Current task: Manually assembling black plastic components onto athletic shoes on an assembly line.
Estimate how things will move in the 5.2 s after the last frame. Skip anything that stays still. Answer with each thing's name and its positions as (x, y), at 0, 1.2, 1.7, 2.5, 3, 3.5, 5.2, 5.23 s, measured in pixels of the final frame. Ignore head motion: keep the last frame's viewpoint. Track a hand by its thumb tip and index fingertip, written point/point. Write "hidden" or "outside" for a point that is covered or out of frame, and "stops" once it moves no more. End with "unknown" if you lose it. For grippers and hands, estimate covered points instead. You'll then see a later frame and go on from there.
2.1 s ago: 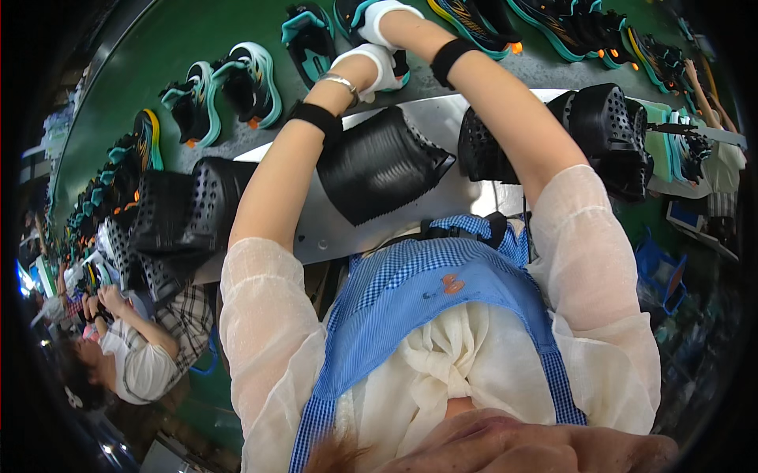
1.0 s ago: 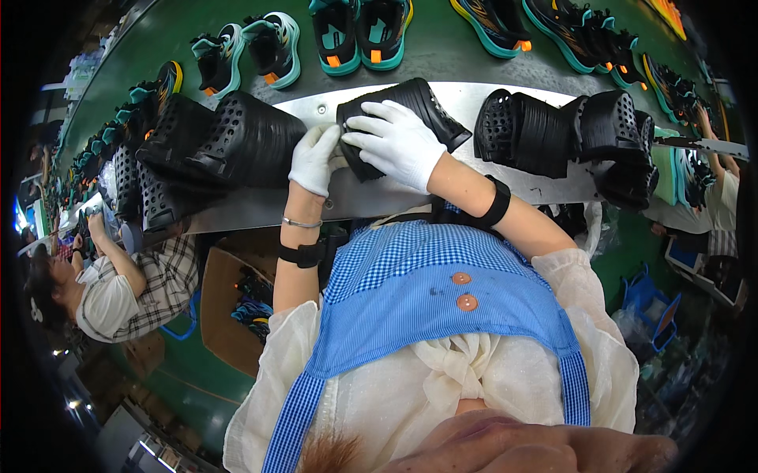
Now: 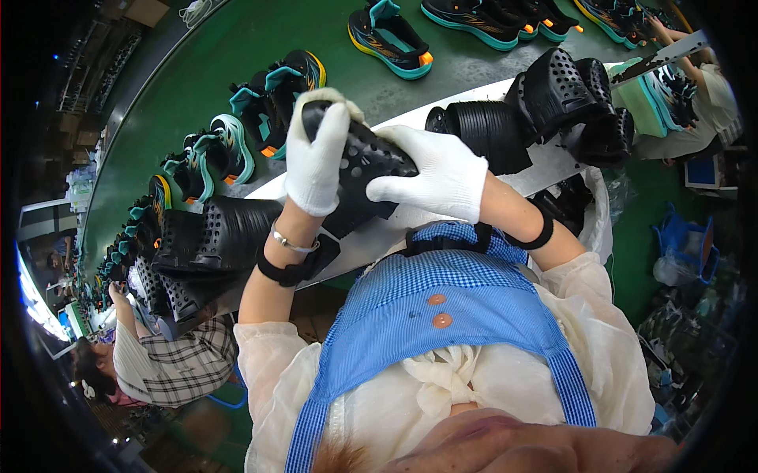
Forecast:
black and teal sneaker: (388, 43) (366, 46) (363, 55) (365, 57) (359, 60) (350, 61) stops
black and teal sneaker: (471, 21) (471, 21) (471, 21) (439, 28) (402, 60) (400, 41) stops
black perforated plastic insert: hidden hidden hidden hidden hidden (471, 139) (415, 70) (415, 67)
left hand: (342, 110)/(342, 102) (403, 83)/(397, 76) (399, 92)/(390, 89) (398, 99)/(381, 95) (390, 96)/(376, 88) (468, 112)/(461, 126) (411, 61)/(418, 74) (412, 68)/(415, 77)
right hand: (376, 189)/(378, 141) (384, 47)/(382, 40) (373, 55)/(371, 48) (457, 32)/(455, 27) (386, 47)/(398, 42) (488, 150)/(482, 133) (431, 88)/(454, 88) (429, 82)/(452, 84)

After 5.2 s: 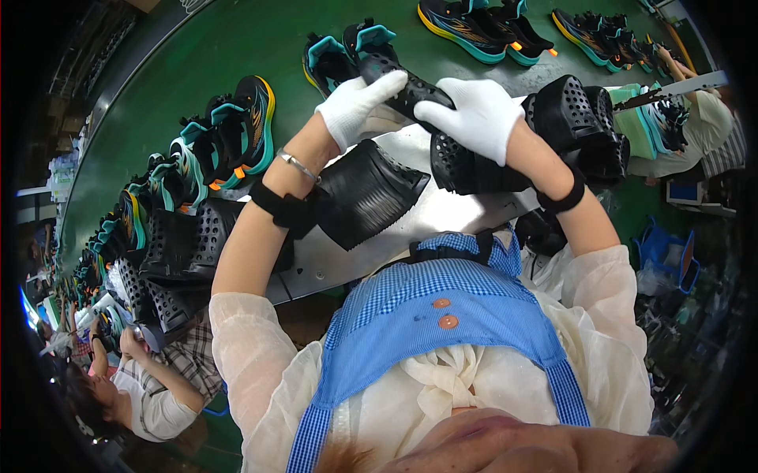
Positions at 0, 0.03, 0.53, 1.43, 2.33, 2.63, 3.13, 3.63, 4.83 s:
black and teal sneaker: (329, 65) (329, 65) (329, 65) (329, 65) (309, 88) (297, 97) (292, 100) (268, 109) (268, 109)
black and teal sneaker: (371, 45) (371, 45) (364, 57) (357, 80) (354, 76) (344, 81) (340, 84) (309, 99) (309, 99)
black and teal sneaker: (521, 33) (521, 33) (521, 33) (521, 33) (521, 33) (521, 33) (521, 33) (480, 33) (427, 66)
left hand: (402, 80)/(408, 91) (402, 86)/(404, 93) (404, 114)/(389, 109) (384, 116)/(370, 117) (336, 134)/(336, 129) (340, 150)/(340, 146) (340, 159)/(341, 151) (302, 172)/(294, 149) (308, 191)/(302, 197)
right hand: (421, 111)/(445, 110) (419, 104)/(443, 104) (370, 67)/(381, 62) (350, 72)/(346, 64) (383, 126)/(372, 115) (391, 144)/(380, 132) (389, 150)/(376, 137) (486, 33)/(497, 34) (412, 62)/(421, 52)

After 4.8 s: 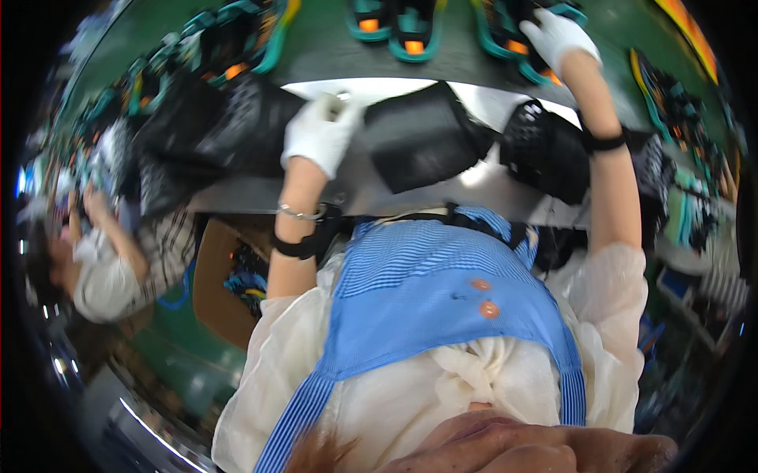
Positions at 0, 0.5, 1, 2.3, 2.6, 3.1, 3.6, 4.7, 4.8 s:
black and teal sneaker: (502, 26) (502, 26) (502, 26) outside outside outside outside outside outside
black and teal sneaker: (545, 45) (512, 29) stops
black perforated plastic insert: hidden (385, 101) (380, 113) (490, 4) hidden hidden hidden hidden hidden
left hand: (360, 104)/(349, 107) (356, 119)/(366, 120) (336, 129)/(343, 118) (482, 47)/(484, 28) (489, 48)/(475, 40) (473, 46)/(473, 35) (469, 45)/(469, 37) (439, 29)/(441, 4) (444, 26)/outside
right hand: (526, 31)/(537, 28) (380, 165)/(368, 147) (398, 164)/(395, 83) (512, 21)/(519, 24) outside outside outside (574, 132)/(575, 117) (576, 140)/(577, 126)

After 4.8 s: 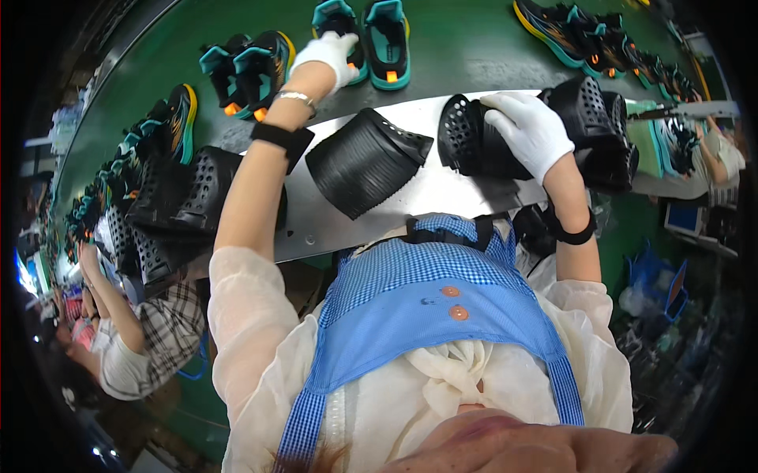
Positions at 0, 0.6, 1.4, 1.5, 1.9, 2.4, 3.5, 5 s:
black and teal sneaker: (339, 33) (306, 49) (306, 49) (306, 49) (306, 49) (306, 49) (306, 49) hidden
black and teal sneaker: (387, 44) (387, 44) (387, 44) (387, 44) (387, 44) (356, 48) (350, 45) (395, 67)
black perforated plastic insert: (458, 134) (463, 142) (482, 100) (460, 99) (420, 79) (431, 68) hidden hidden
left hand: (355, 66)/(351, 41) (461, 146)/(463, 123) (479, 75)/(471, 72) (483, 92)/(457, 66) (439, 70)/(435, 61) (363, 75)/(357, 56) (383, 89)/(373, 82) (301, 67)/(296, 43)
right hand: (493, 114)/(491, 101) (479, 135)/(477, 121) (497, 118)/(495, 86) (482, 130)/(487, 87) (443, 118)/(463, 90) (447, 99)/(477, 98) (340, 49)/(337, 45) (588, 254)/(590, 258)

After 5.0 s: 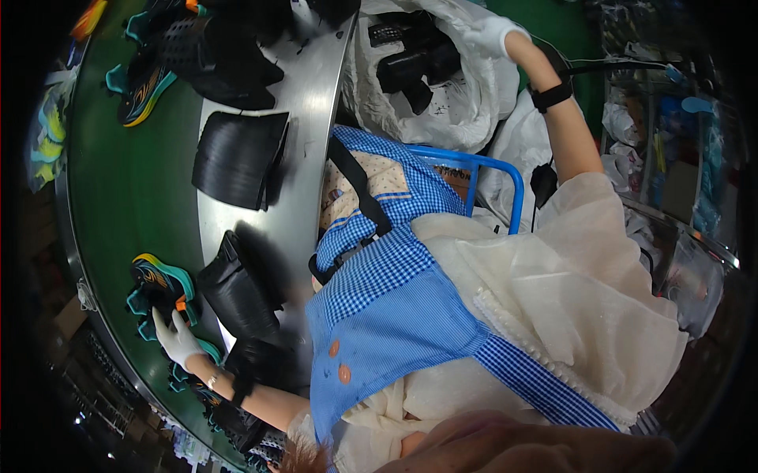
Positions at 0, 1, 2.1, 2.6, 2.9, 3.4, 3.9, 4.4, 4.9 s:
stack of black plastic inserts: (417, 69) (398, 82) (394, 92) (413, 60) outside outside outside outside outside
white woven sack: (436, 101) (422, 82) stops
left hand: (174, 311)/(157, 307) (177, 338)/(169, 334) (178, 334)/(174, 331) (156, 328)/(151, 323) (95, 265)/(85, 244) (195, 43)/outside outside outside (189, 4)/outside
right hand: (466, 36)/(475, 33) (400, 73)/(415, 56) (384, 93)/(389, 73) (422, 44)/(430, 47) outside outside outside outside outside

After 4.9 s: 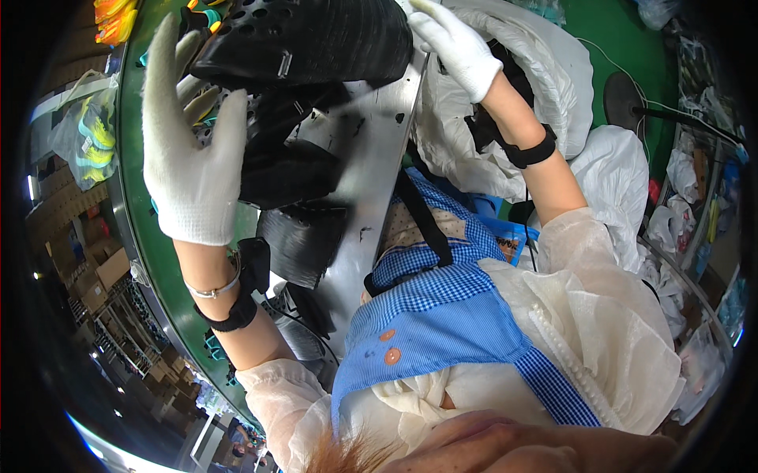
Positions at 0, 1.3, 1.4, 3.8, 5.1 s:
white woven sack: (503, 124) (503, 124) (503, 124) (507, 104) (491, 113)
left hand: (243, 93)/(179, 21) (206, 308)/(203, 290) (201, 303)/(200, 286) unknown
right hand: (410, 24)/(414, 2) (515, 103)/(521, 99) (522, 96)/(529, 94) (533, 61)/(533, 55) (531, 71)/(532, 66)

